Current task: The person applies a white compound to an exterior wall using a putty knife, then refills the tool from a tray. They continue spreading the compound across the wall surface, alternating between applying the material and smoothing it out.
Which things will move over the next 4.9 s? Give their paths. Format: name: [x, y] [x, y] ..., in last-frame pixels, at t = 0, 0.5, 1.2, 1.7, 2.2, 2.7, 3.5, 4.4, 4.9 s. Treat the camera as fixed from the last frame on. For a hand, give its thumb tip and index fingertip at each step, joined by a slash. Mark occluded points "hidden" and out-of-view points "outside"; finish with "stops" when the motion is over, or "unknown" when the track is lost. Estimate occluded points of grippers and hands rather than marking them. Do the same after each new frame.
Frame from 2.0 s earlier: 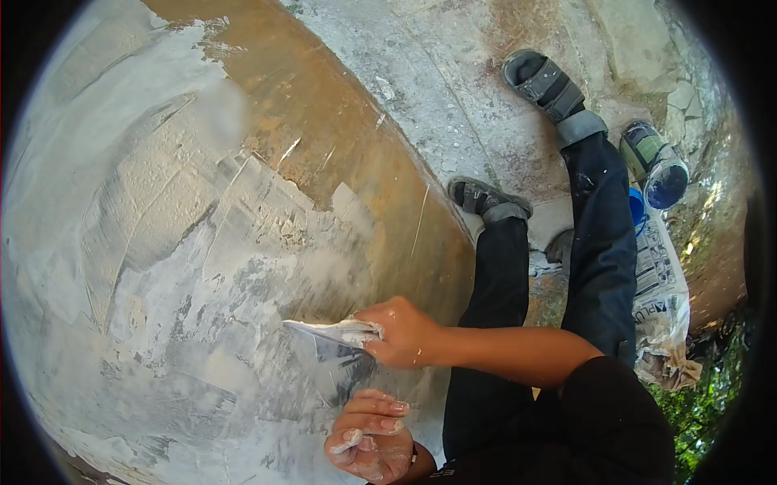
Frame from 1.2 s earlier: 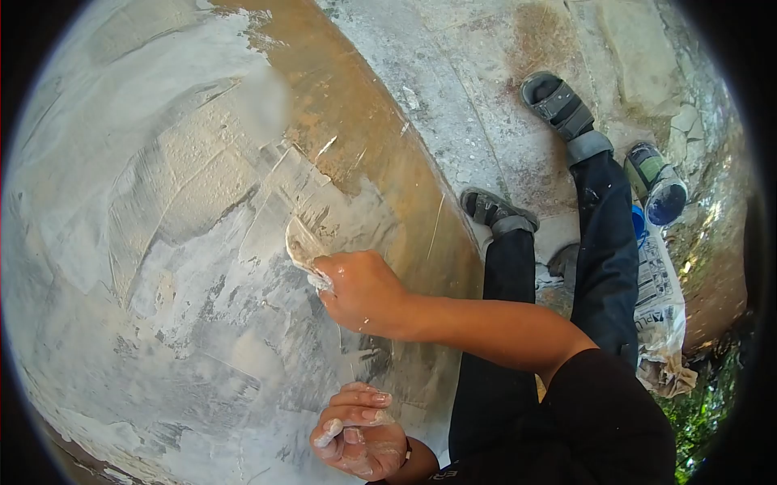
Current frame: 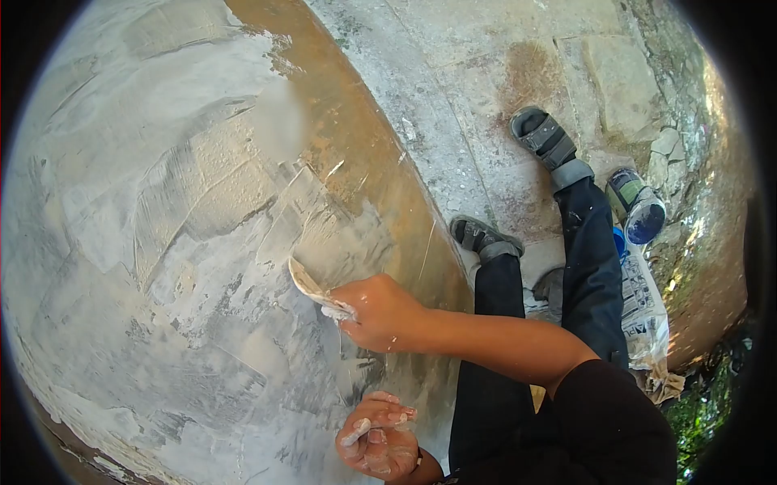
red putty knife coated in white compound: [314, 289] [374, 196] [343, 228] [337, 195] [328, 239] [355, 195] [325, 234] [283, 329] [352, 187]
left hand: [378, 447]/[356, 418] [396, 429]/[375, 394] [348, 407]/[308, 354] [265, 383]/[217, 322] [306, 373]/[254, 323] [309, 375]/[267, 328] [304, 446]/[259, 402] outside/[266, 447] [358, 388]/[345, 352]
right hand: [344, 312]/[339, 302] [388, 190]/[384, 186] [362, 227]/[357, 217] [353, 229]/[353, 219] [353, 232]/[342, 224] [366, 216]/[365, 204] [346, 224]/[337, 214] [308, 329]/[300, 312] [368, 180]/[365, 170]

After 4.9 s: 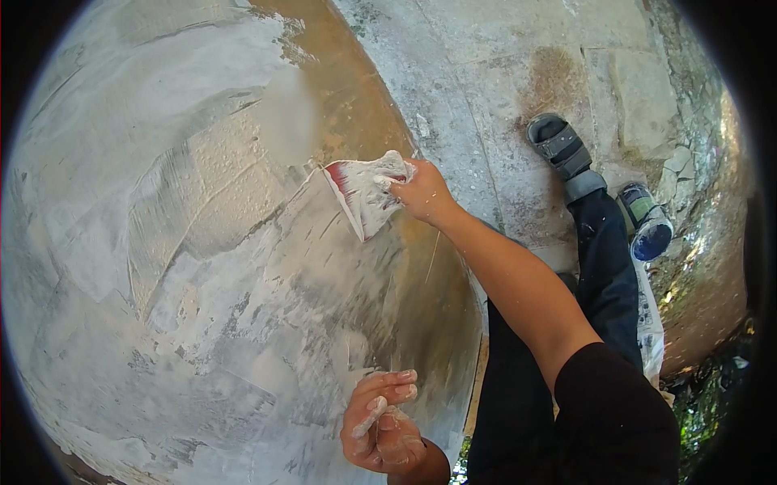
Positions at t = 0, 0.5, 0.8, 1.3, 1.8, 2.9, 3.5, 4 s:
red putty knife coated in white compound: [367, 192] [299, 264] [289, 351] [276, 305] [328, 227] [337, 221] [398, 315] [357, 396]
left hand: [382, 425]/[371, 395] outside/[322, 463] outside outside outside outside/[359, 481] outside/[390, 477] outside
right hand: [384, 185]/[381, 174] [316, 308]/[320, 296] [321, 390]/[319, 376] [293, 358]/[296, 345] [341, 263]/[341, 249] [351, 249]/[351, 239] [414, 310]/[410, 296] [372, 424]/[371, 415]

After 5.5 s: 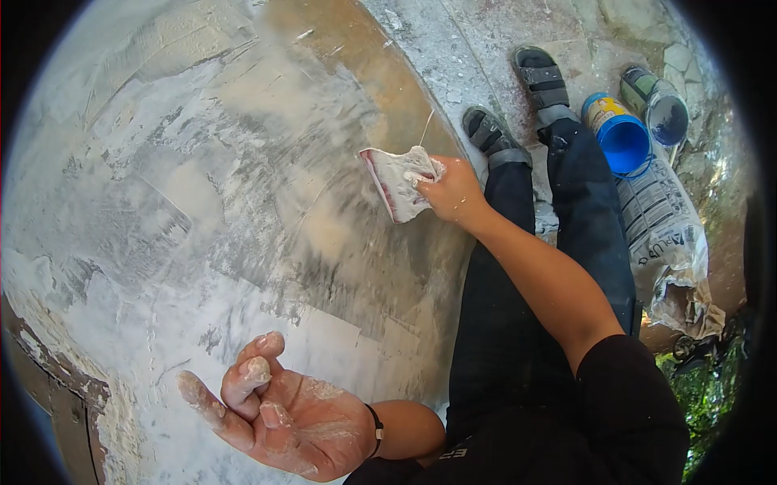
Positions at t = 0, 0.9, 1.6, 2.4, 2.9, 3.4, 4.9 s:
red putty knife coated in white compound: [401, 181] [343, 239] [330, 245] [365, 239] outside hidden hidden
left hand: [277, 434]/[179, 365] [260, 458]/[181, 414] [283, 479]/[207, 447] outside/[200, 480] unknown
right hand: [411, 184]/[409, 173] [359, 225]/[356, 215] [345, 283]/[348, 275] [377, 264]/[382, 256] outside unknown

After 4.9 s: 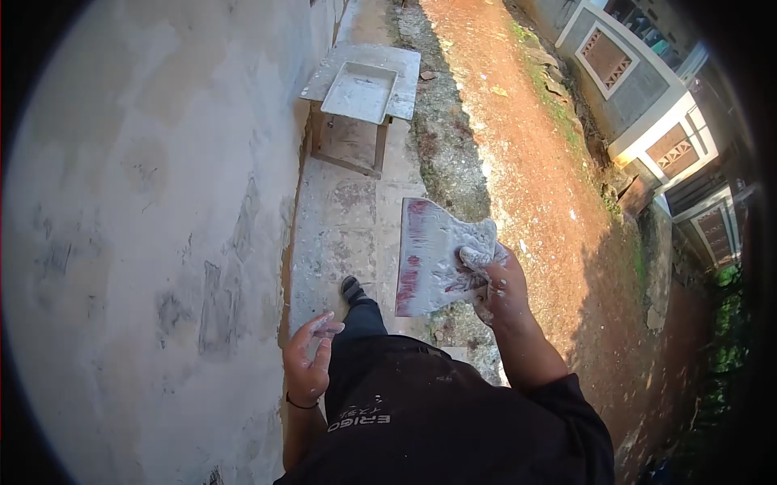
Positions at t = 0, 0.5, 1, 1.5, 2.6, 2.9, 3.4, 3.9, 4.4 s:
red putty knife coated in white compound: [439, 256] [431, 87] [365, 71] [366, 79] [366, 74] [364, 74] [364, 75] [368, 81] [354, 36]
left hand: [326, 341]/[329, 316] [352, 68]/[362, 60] [344, 67]/[347, 67] [350, 74]/[354, 74] [342, 75]/[346, 74] [342, 76]/[345, 75] [342, 77]/[345, 75] [340, 72]/[342, 72] [331, 23]/[331, 21]
right hand: [467, 257]/[459, 243] [439, 86]/[440, 85] [375, 72]/[373, 71] [369, 82]/[366, 79] [373, 73]/[370, 73] [371, 73]/[367, 73] [370, 73]/[367, 75] [374, 77]/[374, 79] [365, 32]/[362, 33]

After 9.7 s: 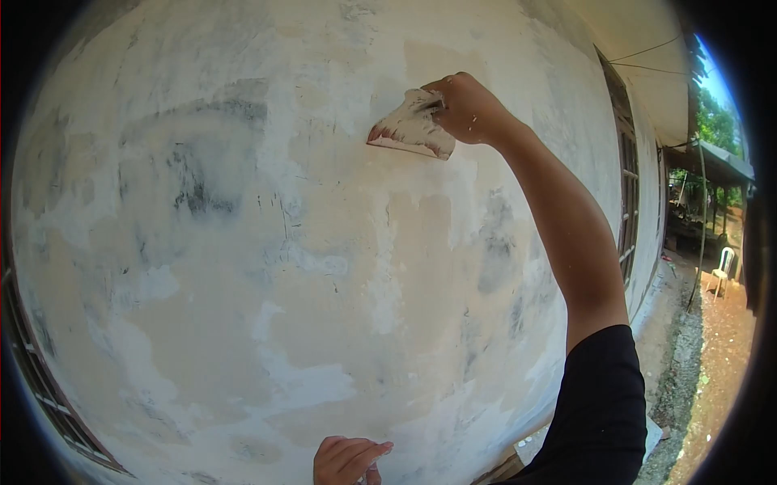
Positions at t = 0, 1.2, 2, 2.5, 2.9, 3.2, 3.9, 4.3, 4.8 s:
red putty knife coated in white compound: [412, 127] [432, 141] [411, 236] [436, 100] [405, 270] [419, 193] [431, 335] [552, 465] [592, 460]
left hand: [375, 460]/[388, 449] [392, 454]/[403, 445] [387, 457]/[400, 448] [376, 460]/[389, 455] [350, 478]/[360, 473] outside/[350, 483] [531, 456]/[542, 445] [574, 449]/[579, 444] [565, 475]/[566, 472]
right hand: [447, 113]/[423, 94] [467, 133]/[449, 110] [444, 240]/[431, 236] [473, 109]/[450, 85] [438, 278]/[427, 272] [451, 185]/[432, 161] [438, 366]/[435, 358] [558, 470]/[555, 465] [595, 465]/[595, 460]

